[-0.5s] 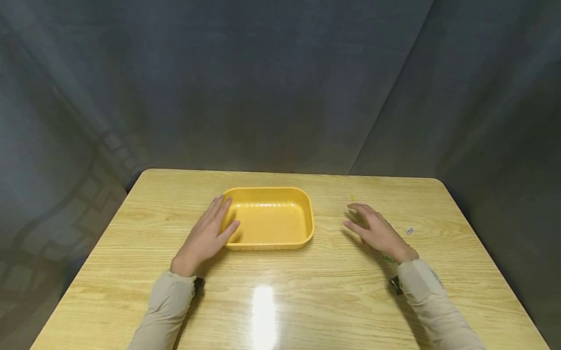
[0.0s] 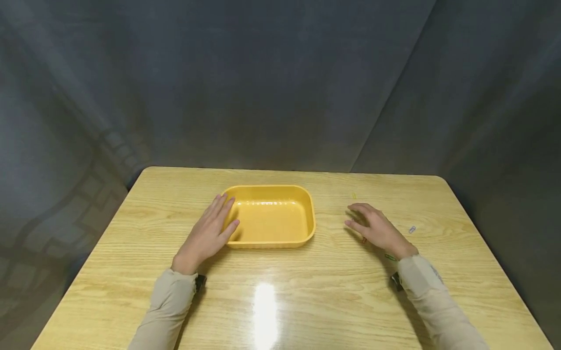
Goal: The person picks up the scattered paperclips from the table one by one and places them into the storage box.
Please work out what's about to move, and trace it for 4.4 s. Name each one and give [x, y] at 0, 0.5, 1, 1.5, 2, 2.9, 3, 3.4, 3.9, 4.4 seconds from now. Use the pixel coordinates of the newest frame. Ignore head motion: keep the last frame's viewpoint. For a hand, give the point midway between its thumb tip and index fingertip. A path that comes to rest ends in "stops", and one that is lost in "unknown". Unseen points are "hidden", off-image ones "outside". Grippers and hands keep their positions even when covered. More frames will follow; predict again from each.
right hand: [352, 216] [353, 221] [354, 225] [356, 226] [358, 232] stops

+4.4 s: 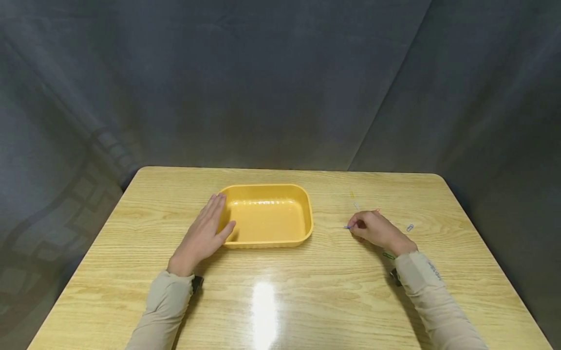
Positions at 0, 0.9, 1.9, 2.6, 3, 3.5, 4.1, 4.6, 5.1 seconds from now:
blue paperclip: [348, 227] [332, 211] [297, 206] [286, 209] [281, 213] [278, 217] [277, 221] [275, 228] [275, 228]
right hand: [355, 232] [337, 214] [302, 209] [290, 213] [285, 215] [282, 220] [282, 224] [283, 223] [288, 213]

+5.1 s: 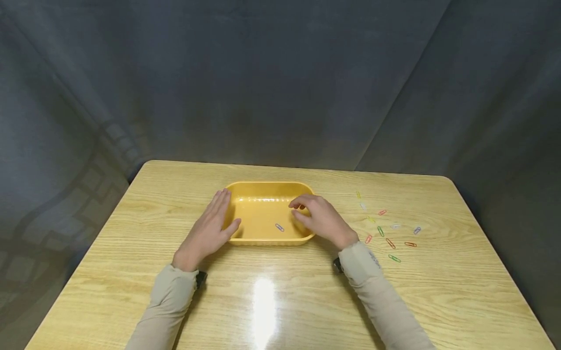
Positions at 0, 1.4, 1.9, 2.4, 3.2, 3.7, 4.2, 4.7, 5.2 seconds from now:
pink paperclip: [368, 238] [368, 238] [368, 238] [368, 238] [368, 238] [368, 239] [367, 240] [365, 239] [356, 230]
right hand: [294, 212] [340, 220] [353, 228] [364, 233] [372, 240] [372, 243] [371, 244] [371, 243] [362, 234]

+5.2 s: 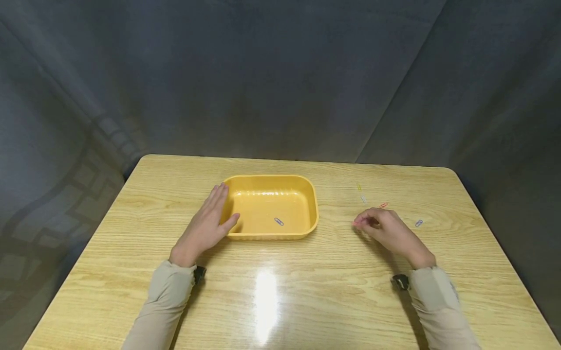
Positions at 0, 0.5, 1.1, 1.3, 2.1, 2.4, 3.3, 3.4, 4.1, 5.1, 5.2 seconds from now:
pink paperclip: [356, 225] [342, 211] [317, 206] [307, 204] [290, 205] [289, 205] [283, 213] [283, 213] [283, 218] stops
right hand: [362, 228] [346, 217] [319, 209] [311, 207] [294, 208] [292, 209] [287, 216] [286, 216] [289, 210] [320, 214] [323, 215]

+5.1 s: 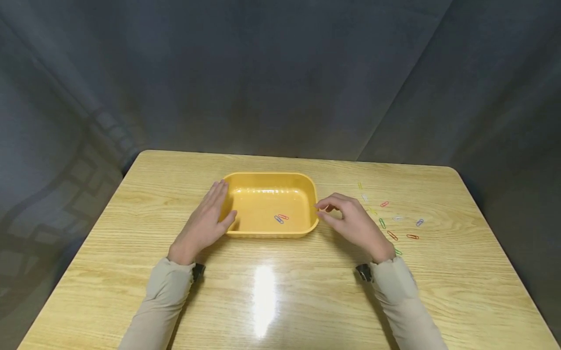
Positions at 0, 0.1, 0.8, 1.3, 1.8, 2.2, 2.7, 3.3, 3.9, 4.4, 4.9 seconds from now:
right hand: [320, 213] [323, 214] [345, 220] [363, 228] [375, 234] [386, 240] [392, 247] [396, 255] [402, 256] stops

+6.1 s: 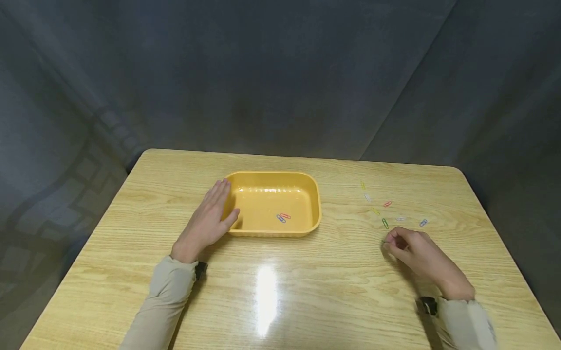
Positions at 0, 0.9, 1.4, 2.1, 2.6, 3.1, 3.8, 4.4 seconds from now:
green paperclip: [385, 242] [352, 222] [332, 213] [309, 204] [297, 205] [293, 208] [287, 214] [284, 227]
right hand: [391, 247] [356, 226] [337, 215] [315, 208] [302, 210] [298, 211] [292, 216] [292, 215]

